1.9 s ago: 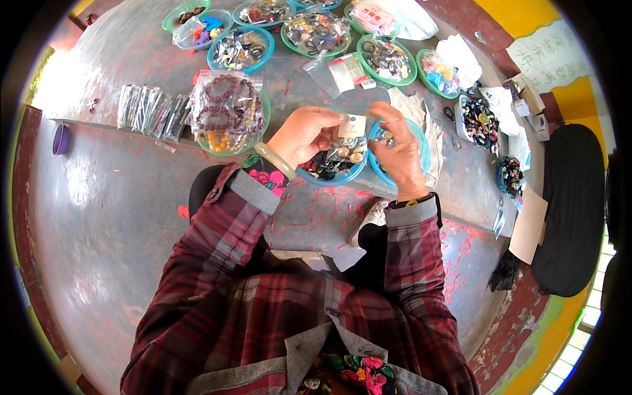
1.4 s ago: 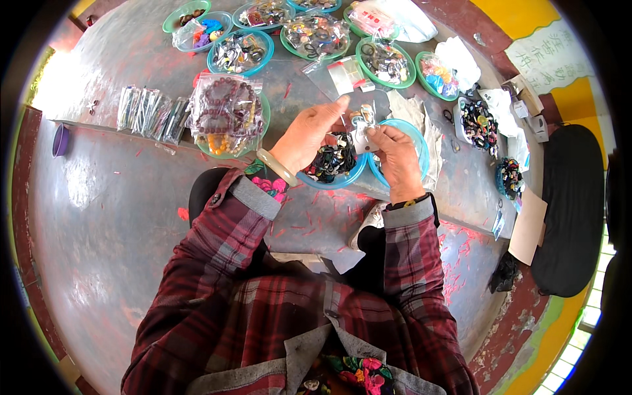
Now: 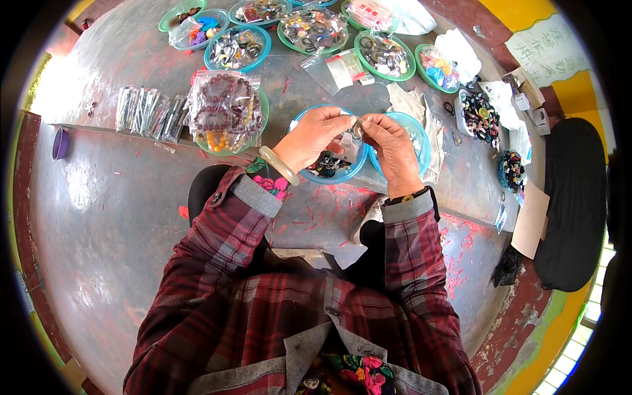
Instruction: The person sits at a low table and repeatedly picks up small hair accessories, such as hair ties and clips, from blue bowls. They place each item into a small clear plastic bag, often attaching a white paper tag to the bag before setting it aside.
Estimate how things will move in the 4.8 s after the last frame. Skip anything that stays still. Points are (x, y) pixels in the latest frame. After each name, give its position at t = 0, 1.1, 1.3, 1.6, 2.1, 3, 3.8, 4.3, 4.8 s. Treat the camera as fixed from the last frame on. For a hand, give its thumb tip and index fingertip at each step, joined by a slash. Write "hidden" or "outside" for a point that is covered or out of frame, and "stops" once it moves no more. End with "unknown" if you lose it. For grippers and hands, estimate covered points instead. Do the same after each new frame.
left hand: (352, 119)/(355, 122) (351, 123)/(353, 120) (352, 120)/(354, 120) (355, 121)/(356, 124) (351, 117)/(353, 121) (350, 123)/(353, 122) (345, 125)/(350, 122) (350, 126)/(354, 124) (351, 132)/(356, 122)
right hand: (368, 121)/(364, 120) (361, 125)/(360, 123) (362, 126)/(361, 121) (357, 130)/(356, 119) (367, 122)/(367, 118) (361, 127)/(365, 112) (363, 127)/(363, 114) (363, 130)/(363, 118) (361, 132)/(362, 123)

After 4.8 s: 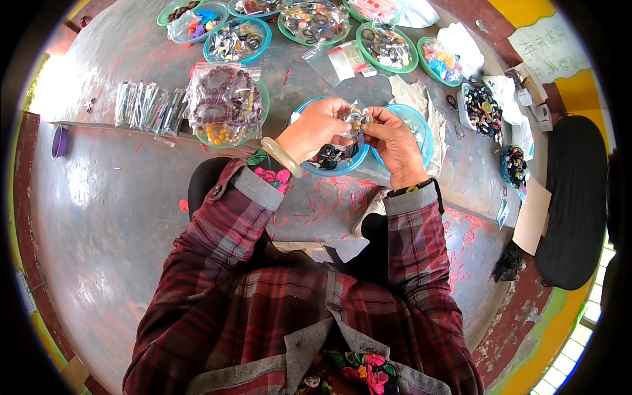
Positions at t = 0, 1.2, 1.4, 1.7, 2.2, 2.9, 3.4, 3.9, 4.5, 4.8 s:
clear packet with beaded hair tie and white card: (353, 123) (353, 129) (352, 129) (352, 127) (354, 125) (356, 128) (358, 117) (357, 121) (363, 107) (370, 110)
left hand: (353, 123)/(358, 114) (354, 118)/(356, 116) (353, 115)/(356, 115) (353, 115)/(355, 115) (356, 118)/(357, 115) (358, 117)/(359, 120) (353, 112)/(356, 105) (353, 118)/(357, 109) (354, 114)/(357, 109) (346, 110)/(360, 101)
right hand: (364, 124)/(365, 114) (369, 115)/(362, 115) (370, 114)/(364, 115) (369, 113)/(365, 113) (372, 112)/(372, 113) (368, 113)/(367, 115) (369, 112)/(364, 118) (370, 115)/(365, 116) (382, 108)/(377, 107) (392, 104)/(372, 108)

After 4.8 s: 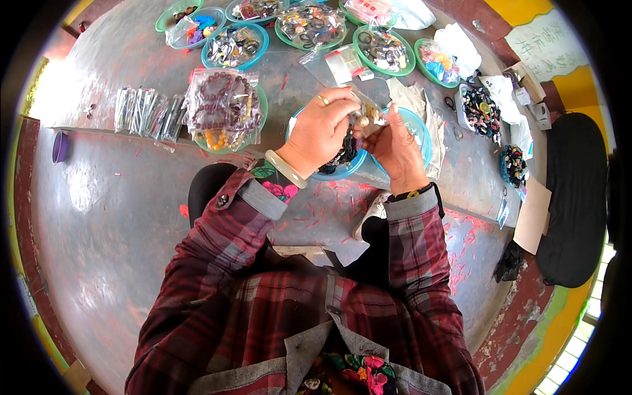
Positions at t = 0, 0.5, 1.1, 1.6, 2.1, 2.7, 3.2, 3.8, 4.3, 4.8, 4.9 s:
clear packet with beaded hair tie and white card: (367, 115) (357, 105) (351, 110) (356, 111) (348, 110) (341, 105) (350, 100) stops
left hand: (344, 115)/(357, 106) (349, 107)/(351, 100) (350, 112)/(353, 107) (353, 115)/(358, 106) (347, 103)/(350, 102) (343, 97)/(345, 93) (356, 116)/(356, 104) (357, 118)/(362, 108) (355, 113)/(359, 107) stops
right hand: (389, 108)/(370, 112) (372, 118)/(368, 111) (368, 125)/(367, 117) (377, 120)/(375, 116) (369, 124)/(368, 116) (364, 120)/(361, 122) (368, 115)/(367, 115) (370, 119)/(372, 118) (374, 116)/(368, 115) (369, 117)/(366, 114) (368, 117)/(365, 114)

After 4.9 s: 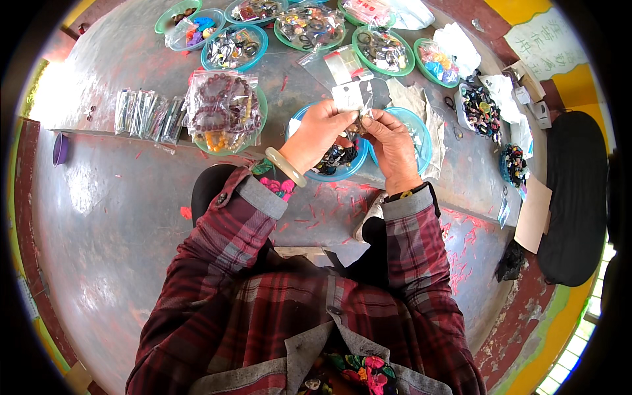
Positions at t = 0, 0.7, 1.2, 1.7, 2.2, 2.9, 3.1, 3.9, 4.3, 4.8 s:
clear packet with beaded hair tie and white card: (352, 106) (348, 105) (358, 110) (357, 112) (356, 111) (351, 104) (359, 102) (355, 99) (358, 102) (372, 106)
left hand: (355, 113)/(360, 112) (355, 114)/(355, 108) (353, 109)/(359, 109) (359, 122)/(363, 115) (356, 114)/(360, 111) (339, 96)/(348, 99) (347, 103)/(354, 107) (360, 114)/(364, 112) (356, 115)/(362, 114) (366, 126)/(366, 126)
right hand: (368, 118)/(364, 115) (366, 122)/(361, 119) (374, 115)/(369, 115) (372, 113)/(369, 121) (374, 114)/(370, 111) (375, 113)/(372, 117) (382, 111)/(378, 114) (369, 119)/(365, 118) (369, 120)/(364, 117) (387, 115)/(382, 115)

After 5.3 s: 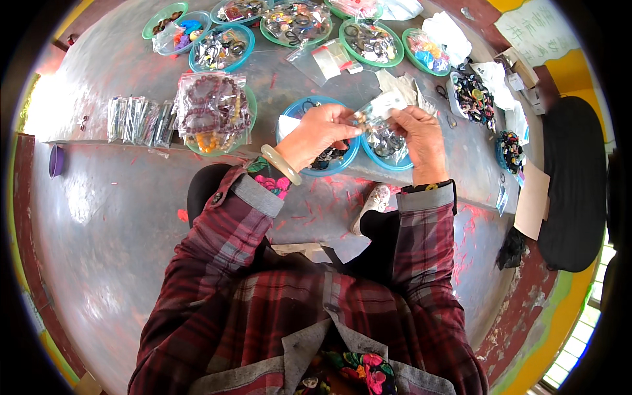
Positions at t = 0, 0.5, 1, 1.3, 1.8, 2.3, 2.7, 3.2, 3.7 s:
clear packet with beaded hair tie and white card: (376, 111) (421, 129) hidden hidden hidden hidden hidden hidden hidden
empty clear plastic bag with red strip: hidden hidden hidden hidden hidden hidden hidden (315, 145) (355, 116)
left hand: (356, 126)/(357, 122) (340, 111)/(345, 114) (321, 88)/(328, 96) (271, 65)/(281, 74) (235, 65)/(246, 73) (237, 67)/(250, 75) (246, 68)/(256, 77) (289, 80)/(300, 84) (334, 112)/(339, 116)
right hand: (397, 110)/(395, 115) (427, 133)/(427, 136) (431, 131)/(431, 129) (381, 119)/(385, 125) (292, 154)/(299, 145) (288, 147)/(295, 149) (287, 150)/(298, 151) (317, 127)/(323, 135) (373, 94)/(358, 102)

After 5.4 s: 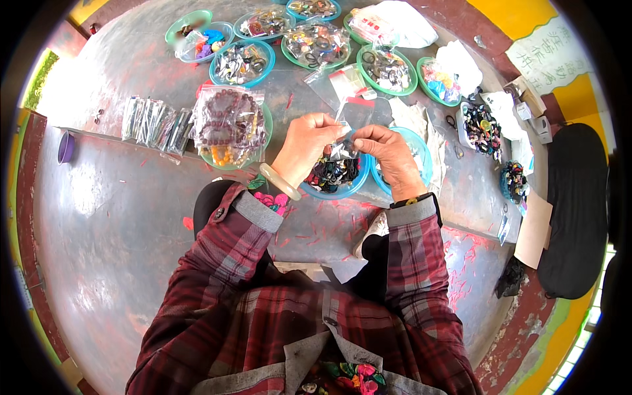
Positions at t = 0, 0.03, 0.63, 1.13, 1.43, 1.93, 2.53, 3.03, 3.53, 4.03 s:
empty clear plastic bag with red strip: (352, 120) (352, 121) (367, 114) (367, 116) (367, 116) (360, 111) (361, 115) (360, 115) (353, 111) (360, 123)
left hand: (344, 129)/(343, 132) (344, 129)/(343, 132) (351, 133)/(350, 132) (351, 141)/(353, 138) (349, 139)/(351, 140) (345, 133)/(344, 134) (349, 140)/(344, 139) (346, 132)/(352, 130) (339, 122)/(344, 122) (344, 133)/(344, 130)
right hand: (357, 143)/(356, 137) (357, 144)/(355, 138) (363, 137)/(371, 139) (364, 137)/(374, 136) (367, 136)/(374, 133) (361, 138)/(359, 132) (360, 140)/(360, 139) (359, 144)/(364, 146) (390, 130)/(396, 116) (366, 138)/(371, 120)

